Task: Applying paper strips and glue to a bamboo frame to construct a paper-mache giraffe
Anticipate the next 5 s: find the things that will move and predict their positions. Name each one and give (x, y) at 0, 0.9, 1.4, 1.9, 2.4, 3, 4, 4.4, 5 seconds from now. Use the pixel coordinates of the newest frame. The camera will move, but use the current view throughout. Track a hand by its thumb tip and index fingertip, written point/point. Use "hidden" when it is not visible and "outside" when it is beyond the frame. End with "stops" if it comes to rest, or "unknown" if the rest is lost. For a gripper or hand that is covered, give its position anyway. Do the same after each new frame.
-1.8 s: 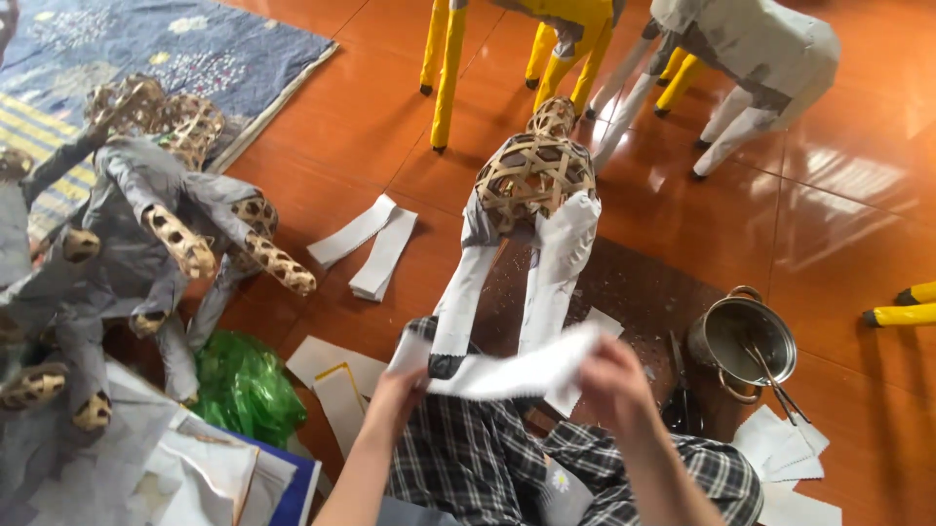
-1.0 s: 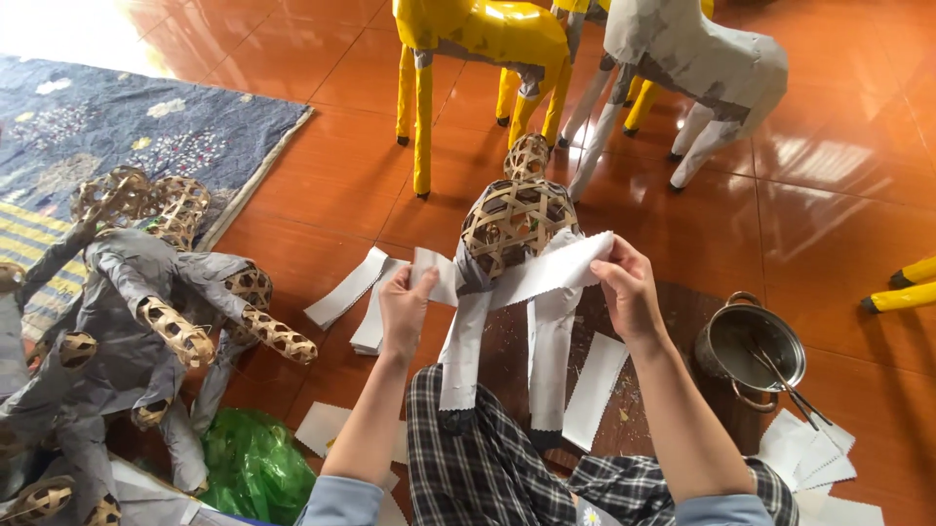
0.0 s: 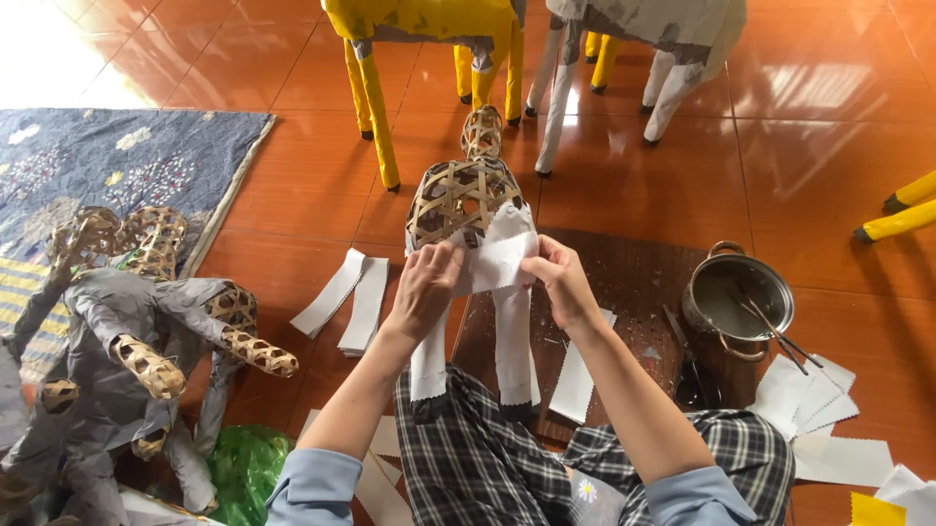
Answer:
bamboo giraffe frame partly covered in paper: (468, 226) (457, 219) (447, 236) (440, 235) (447, 236) (457, 235) (460, 255) (449, 258) (440, 257)
white paper strip: (494, 264) (414, 250) (400, 261) (396, 269) (405, 268) hidden hidden hidden hidden
left hand: (446, 269)/(455, 254) (407, 254)/(406, 242) (382, 251)/(390, 251) (379, 237)/(376, 233) (373, 225)/(389, 239) (497, 382)/(466, 339) (484, 406)/(484, 380) (484, 405)/(488, 388) (482, 403)/(482, 398)
right hand: (521, 266)/(519, 259) (451, 231)/(441, 216) (429, 276)/(426, 222) (418, 285)/(404, 237) (420, 279)/(401, 237) (495, 378)/(502, 338) (487, 281)/(488, 282) (483, 275)/(447, 300) (487, 280)/(488, 247)

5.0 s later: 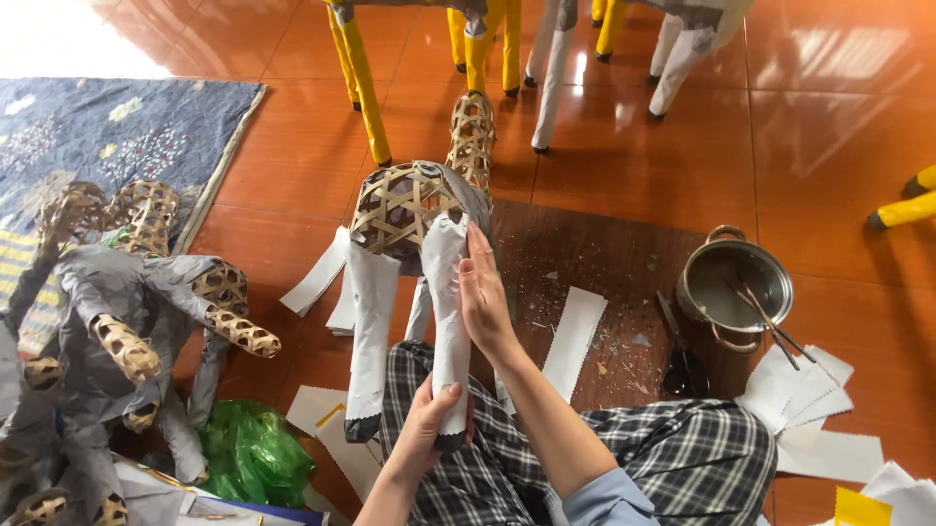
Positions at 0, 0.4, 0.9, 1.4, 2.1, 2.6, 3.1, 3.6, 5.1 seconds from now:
bamboo giraffe frame partly covered in paper: (417, 237) (414, 234) (416, 226) (408, 227) (402, 235) (408, 241) (405, 241) (406, 240) (439, 208)
left hand: (460, 385)/(463, 378) (461, 384)/(463, 371) (463, 372)/(468, 350) (447, 378)/(452, 347) (466, 384)/(471, 391) (469, 390)/(471, 383) (468, 389)/(477, 381) (467, 388)/(469, 377) (549, 375)/(547, 373)
right hand: (464, 262)/(469, 226) (461, 234)/(449, 220) (478, 226)/(475, 207) (576, 270)/(575, 262) (670, 270)/(685, 263) (485, 259)/(484, 262) (462, 256)/(428, 276) (497, 264)/(474, 243) (589, 391)/(596, 385)

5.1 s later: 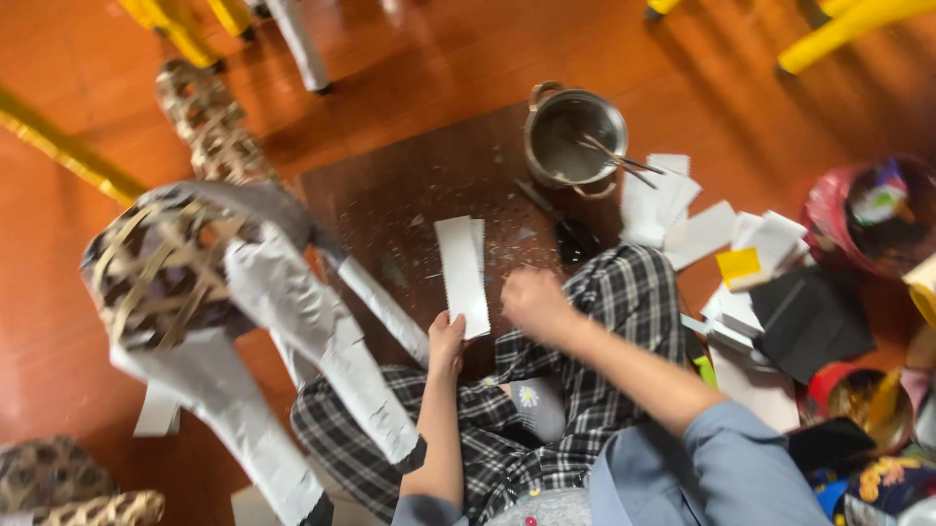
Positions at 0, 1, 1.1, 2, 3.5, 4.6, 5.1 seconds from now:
white paper strip: (462, 275) (457, 266) (454, 268) (447, 268) (434, 269) (438, 275) (445, 274)
thin glue stick: (619, 161) (612, 143) (605, 136) (538, 185) (476, 347) (434, 246) (465, 248)
left hand: (463, 311)/(461, 308) (441, 311)/(447, 316) (437, 313)/(438, 328) (434, 305)/(435, 306) (450, 309)/(450, 304) (452, 318)/(452, 313) (456, 318)/(455, 312)
right hand: (503, 307)/(506, 298) (591, 164)/(592, 160) (615, 154)/(610, 152) (542, 218)/(543, 203) (526, 382)/(506, 364) (468, 283)/(450, 270) (490, 269)/(472, 252)

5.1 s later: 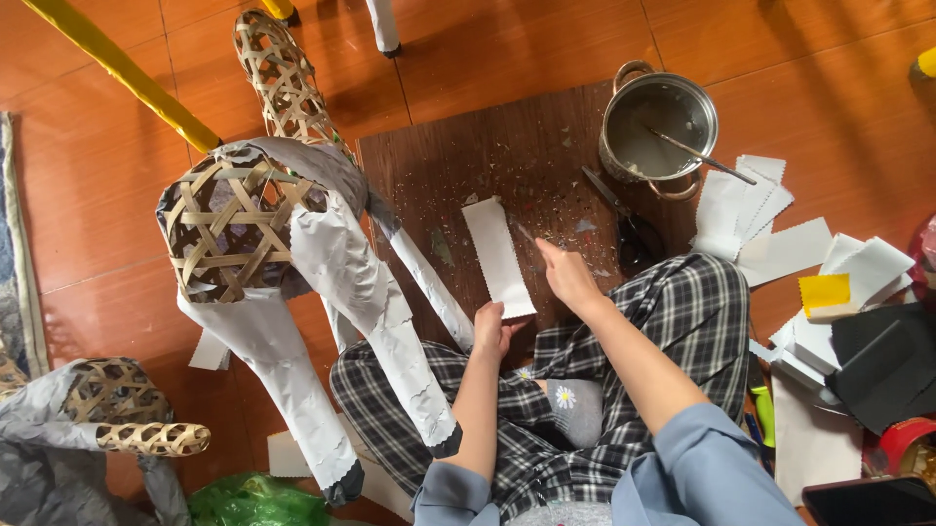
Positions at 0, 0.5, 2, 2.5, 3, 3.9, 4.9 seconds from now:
white paper strip: (499, 257) (499, 259) (495, 258) (503, 269) (521, 274) (206, 366) (229, 323)
thin glue stick: (526, 235) (537, 233) (688, 168) stops
left hand: (503, 303)/(502, 297) (504, 306)/(504, 300) (510, 314)/(514, 309) (512, 303)/(508, 297) (509, 310)/(509, 303) (141, 401)/(84, 388) (184, 339)/(167, 305)
right hand: (551, 261)/(534, 241) (551, 266)/(530, 252) (525, 298)/(534, 302) (555, 305)/(531, 272) (531, 316)/(517, 306) (361, 231)/(366, 245) (350, 250)/(333, 267)

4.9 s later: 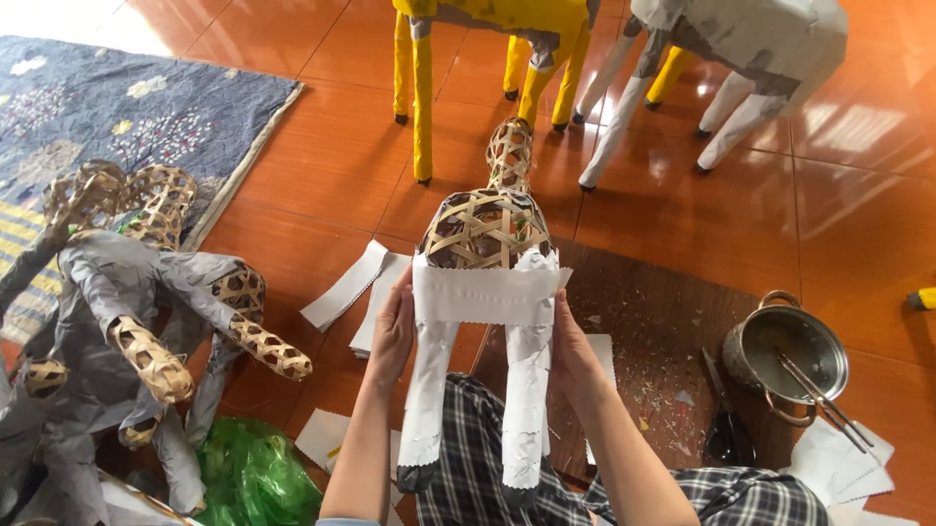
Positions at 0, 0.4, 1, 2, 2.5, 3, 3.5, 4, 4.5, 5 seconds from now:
bamboo giraffe frame partly covered in paper: (486, 260) (496, 259) (485, 254) (507, 260) stops
white paper strip: (487, 295) (497, 293) (485, 285) (510, 293) stops
white paper strip: (600, 365) (600, 365) (600, 365) (598, 378) (601, 384) (598, 376) (596, 375) (596, 375) (595, 372) (591, 381)
thin glue stick: (822, 405) (822, 405) (822, 405) (822, 405) (806, 381) (740, 384) (703, 405) (611, 347) (597, 464) (605, 363)
left hand: (410, 288)/(415, 259) (402, 289)/(410, 258) (397, 336)/(423, 314) (582, 417)/(574, 409) (579, 418)/(575, 408) (579, 411)/(572, 390) (581, 405)/(573, 385) (584, 408)/(571, 405) (584, 404)/(577, 406) (578, 415)/(573, 416)
right hand: (563, 299)/(527, 303) (579, 288)/(551, 283) (560, 291)/(553, 256) (596, 460)/(586, 447) (821, 409)/(820, 398) (735, 408)/(746, 396) (711, 410)/(701, 400) (638, 399)/(626, 373) outside/(617, 495) (623, 415)/(620, 388)

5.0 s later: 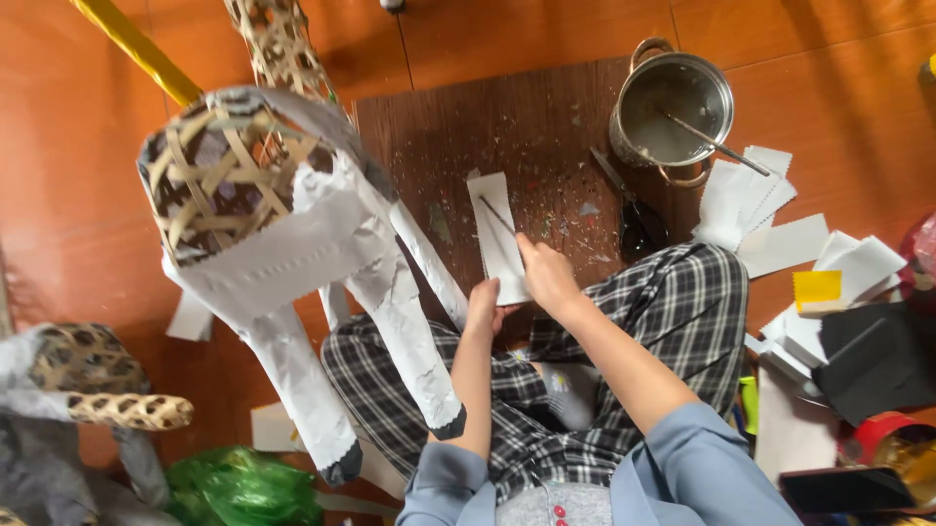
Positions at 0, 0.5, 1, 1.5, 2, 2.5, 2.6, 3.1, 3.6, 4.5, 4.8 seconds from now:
white paper strip: (497, 237) (498, 238) (502, 241) (498, 235) (518, 238) (547, 209) (549, 212) (559, 286) (253, 386) (139, 272) (107, 283)
white paper strip: hidden hidden hidden hidden (489, 225) (474, 243) (467, 256) stops
thin glue stick: (499, 216) (492, 212) (610, 166) (689, 154) stops
left hand: (499, 274)/(499, 275) (496, 280)/(496, 280) (499, 282)/(497, 279) (507, 275)/(503, 274) (507, 277)/(497, 278) (498, 291)/(483, 279) (505, 296)/(481, 281) (547, 289)/(547, 291) (222, 362)/(198, 346) (159, 270)/(139, 230) (141, 274)/(123, 232)
right hand: (530, 263)/(518, 238) (532, 258)/(515, 240) (625, 217)/(618, 186) (533, 299)/(520, 283) (541, 278)/(528, 270) (552, 248)/(553, 247) (554, 246)/(554, 246) (543, 269)/(552, 238) (450, 211)/(461, 226) (347, 172)/(331, 161) (329, 181)/(313, 163)

